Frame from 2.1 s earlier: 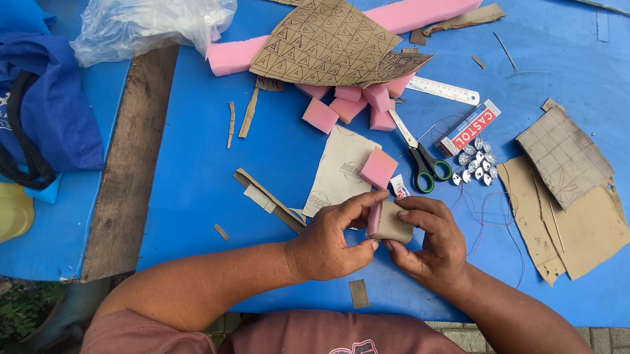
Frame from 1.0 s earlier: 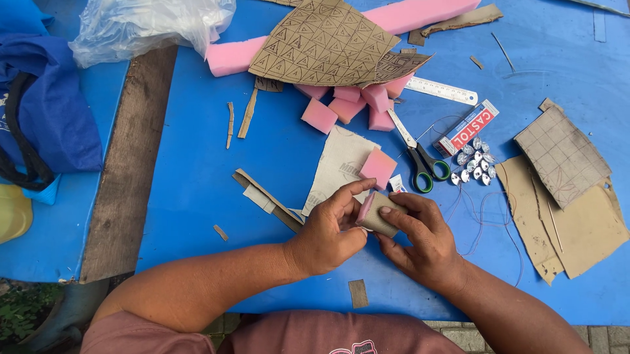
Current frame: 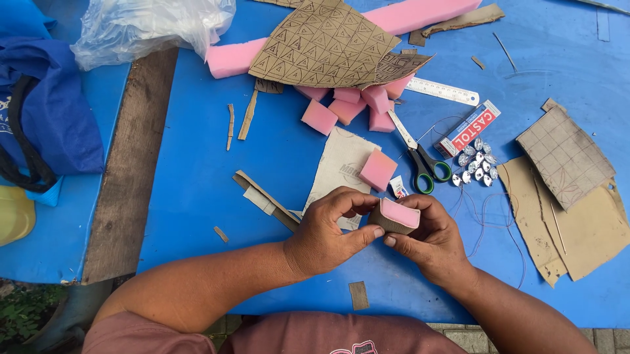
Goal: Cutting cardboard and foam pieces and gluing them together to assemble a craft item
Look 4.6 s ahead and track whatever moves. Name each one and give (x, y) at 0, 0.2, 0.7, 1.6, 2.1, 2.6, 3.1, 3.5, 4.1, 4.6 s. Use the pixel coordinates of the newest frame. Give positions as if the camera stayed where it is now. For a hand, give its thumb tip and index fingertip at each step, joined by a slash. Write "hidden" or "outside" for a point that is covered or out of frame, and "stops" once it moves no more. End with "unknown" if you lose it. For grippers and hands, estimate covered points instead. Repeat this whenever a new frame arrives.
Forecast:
pink foam block wrapped in tan strip: (395, 216) (390, 217) (374, 233) (374, 259) stops
tan leather-like sheet with a hole: (340, 167) (340, 167) (340, 167) (343, 173) (342, 159) (329, 148) (333, 134) (361, 161) (327, 217) (342, 201)
scissors with black and green handles: (419, 155) (419, 155) (419, 155) (419, 163) (427, 165) (390, 221) (402, 219) (406, 214) (394, 230) (409, 217)
left hand: (380, 226)/(374, 197) (380, 226)/(377, 201) (366, 228)/(373, 218) (339, 199)/(339, 200) (329, 157)/(329, 139) (321, 161)/(321, 132) (306, 155)/(304, 133) (298, 159)/(327, 143) (334, 197)/(341, 162) (333, 211)/(350, 194)
right hand: (389, 238)/(401, 207) (381, 239)/(395, 198) (376, 234)/(378, 216) (424, 183)/(442, 179) (440, 191)/(452, 181) (404, 272)/(391, 243) (413, 266)/(409, 243) (408, 261)/(407, 238) (406, 275)/(413, 248) (417, 258)/(420, 241)

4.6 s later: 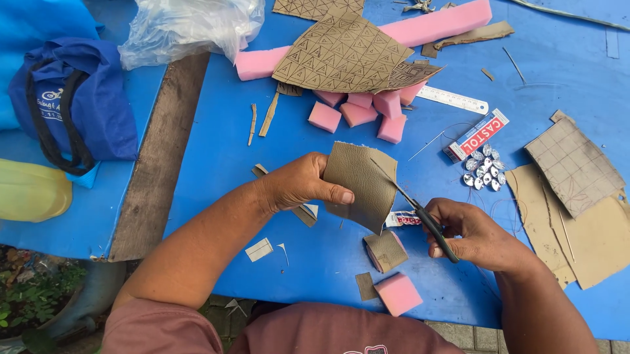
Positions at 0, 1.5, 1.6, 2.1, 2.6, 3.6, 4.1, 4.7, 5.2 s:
pink foam cube: (325, 117) (358, 176) (353, 177) (351, 175) (352, 175) (379, 197) (389, 189) (392, 189) (393, 198)
tan leather-like sheet with a hole: (360, 184) (331, 215) (331, 215) (331, 215) (331, 215) (331, 215) (334, 217) (359, 224) (371, 214)
scissors with black and green handles: (420, 211) (407, 168) (406, 164) (407, 167) (406, 171) (410, 167) stops
left hand: (349, 200)/(365, 187) (357, 196)/(358, 164) (351, 194)/(353, 163) (353, 191)/(347, 158) (348, 169)/(341, 167) (375, 199)/(381, 170) (346, 196)/(342, 174) (366, 195)/(374, 206) (392, 217)/(406, 193)
right hand: (428, 252)/(431, 237) (417, 192)/(438, 183) (414, 191)/(432, 183) (421, 196)/(428, 196) (427, 203)/(426, 198) (374, 211)/(386, 194) (389, 203)/(404, 186) (391, 206)/(405, 185) (396, 217)/(405, 202)

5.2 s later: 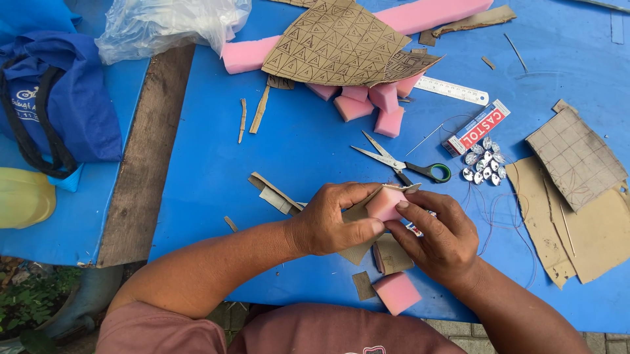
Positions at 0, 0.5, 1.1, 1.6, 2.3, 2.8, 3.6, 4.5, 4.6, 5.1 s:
pink foam cube: (386, 205) (393, 207) (400, 195) (396, 187) (392, 184) (391, 186) (384, 198) hidden hidden hidden
tan leather-like sheet with a hole: (358, 231) (369, 239) (379, 228) (375, 224) (374, 221) (372, 223) (356, 173) (340, 165) (337, 162) (340, 168)
scissors with black and green handles: (404, 167) (404, 167) (404, 167) (404, 167) (404, 167) (404, 167) (404, 167) (424, 183) (441, 185) (427, 211)
left hand: (385, 221)/(401, 195) (386, 216)/(387, 202) (379, 205)/(382, 212) (377, 198)/(366, 213) (370, 198)/(352, 211) (371, 195)/(366, 205) (339, 153)/(337, 169) (327, 146)/(310, 161) (323, 144)/(300, 159) (325, 148)/(304, 163)
right hand: (390, 218)/(400, 204) (398, 226)/(410, 202) (409, 211)/(429, 185) (405, 203)/(421, 186) (400, 196)/(413, 180) (399, 198)/(412, 182) (427, 173)/(433, 169) (448, 208)/(455, 200) (457, 220)/(471, 212) (445, 251)/(446, 232)

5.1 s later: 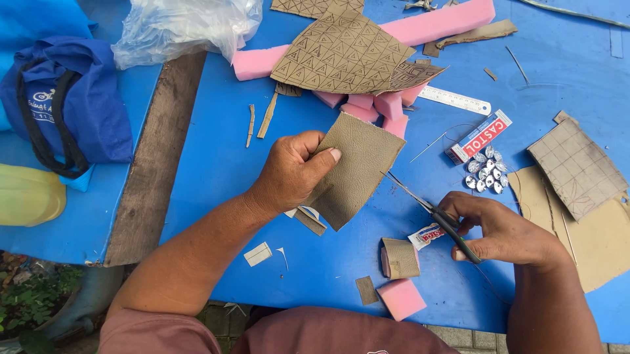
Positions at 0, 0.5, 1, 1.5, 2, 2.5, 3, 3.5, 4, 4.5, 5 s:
tan leather-like sheet with a hole: (354, 170) (363, 179) (355, 181) (355, 191) (350, 186) (360, 196) (355, 212) (359, 204) (362, 206) (362, 208) (358, 211)
scissors with black and green handles: (436, 214) (427, 217) (424, 218) (428, 223) (422, 225) (418, 230) (422, 234) (418, 236) (407, 238) (404, 239) (400, 237)
left hand: (334, 152)/(314, 166) (342, 162)/(321, 176) (342, 163)/(323, 176) (357, 203)/(362, 115) (355, 198)/(357, 114) (359, 198)/(356, 186) (361, 207)/(358, 184) (360, 204)/(376, 144) (361, 207)/(380, 144) (363, 210)/(382, 148) (362, 218)/(380, 149)
right hand: (451, 256)/(452, 237) (447, 262)/(444, 245) (442, 261)/(447, 247) (447, 264)/(440, 256) (444, 265)/(439, 259) (441, 269)/(438, 260) (465, 266)/(439, 264) (462, 269)/(425, 267) (451, 277)/(414, 269) (438, 281)/(421, 273) (440, 275)/(424, 273)

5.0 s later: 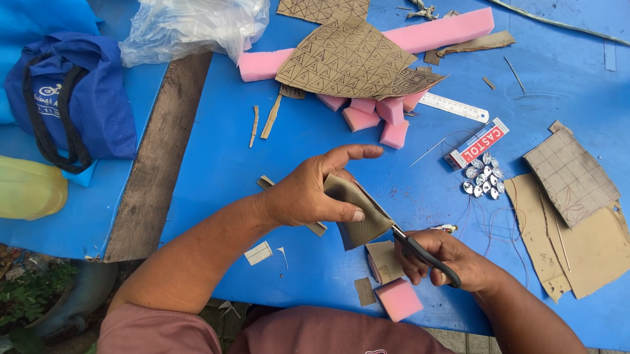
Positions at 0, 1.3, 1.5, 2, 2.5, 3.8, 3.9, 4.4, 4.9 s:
tan leather-like sheet with a hole: (357, 212) (355, 217) (360, 210) (367, 209) (368, 213) (373, 222) (374, 222) (374, 223) (376, 228)
scissors with black and green handles: (400, 234) (408, 231) (413, 232) (414, 234) (415, 236) (411, 233) (410, 234) (412, 236) (417, 228)
left hand: (361, 218)/(380, 152) (362, 204)/(366, 189) (362, 200)/(369, 193) (363, 198)/(370, 195) (364, 205)/(374, 199) (372, 211)/(379, 208) (370, 211)/(379, 207) (377, 210)/(385, 207) (373, 199)/(379, 199)
right hand: (436, 276)/(420, 275) (447, 269)/(436, 268) (456, 270)/(435, 271) (459, 278)/(433, 273) (461, 275)/(432, 269) (453, 270)/(434, 265) (445, 274)/(436, 266) (437, 267)/(431, 266) (455, 269)/(430, 264)

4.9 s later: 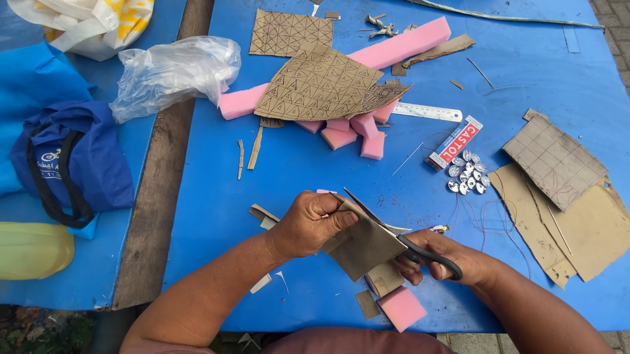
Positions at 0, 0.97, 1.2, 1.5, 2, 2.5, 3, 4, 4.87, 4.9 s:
tan leather-like sheet with a hole: (361, 243) (363, 246) (365, 245) (366, 245) (366, 246) (356, 197) (366, 190) (364, 191) (374, 179) (375, 177)
scissors with black and green handles: (399, 237) (382, 243) (382, 240) (381, 240) (381, 241) (400, 167) (412, 141) (402, 132) stops
left hand: (354, 215)/(361, 214) (361, 227)/(353, 234) (357, 222)/(357, 230) (361, 223)/(364, 232) (364, 223)/(370, 228) (344, 166)/(352, 175) (355, 163)/(361, 163) (356, 173)/(367, 157) (360, 165)/(363, 151) (360, 164)/(363, 150)
right hand: (436, 273)/(419, 270) (425, 274)/(416, 274) (421, 275)/(413, 274) (418, 275)/(411, 277) (413, 275)/(407, 278) (398, 201)/(396, 210) (406, 169)/(419, 189) (396, 176)/(392, 155) (391, 160)/(399, 149) (392, 158)/(401, 148)

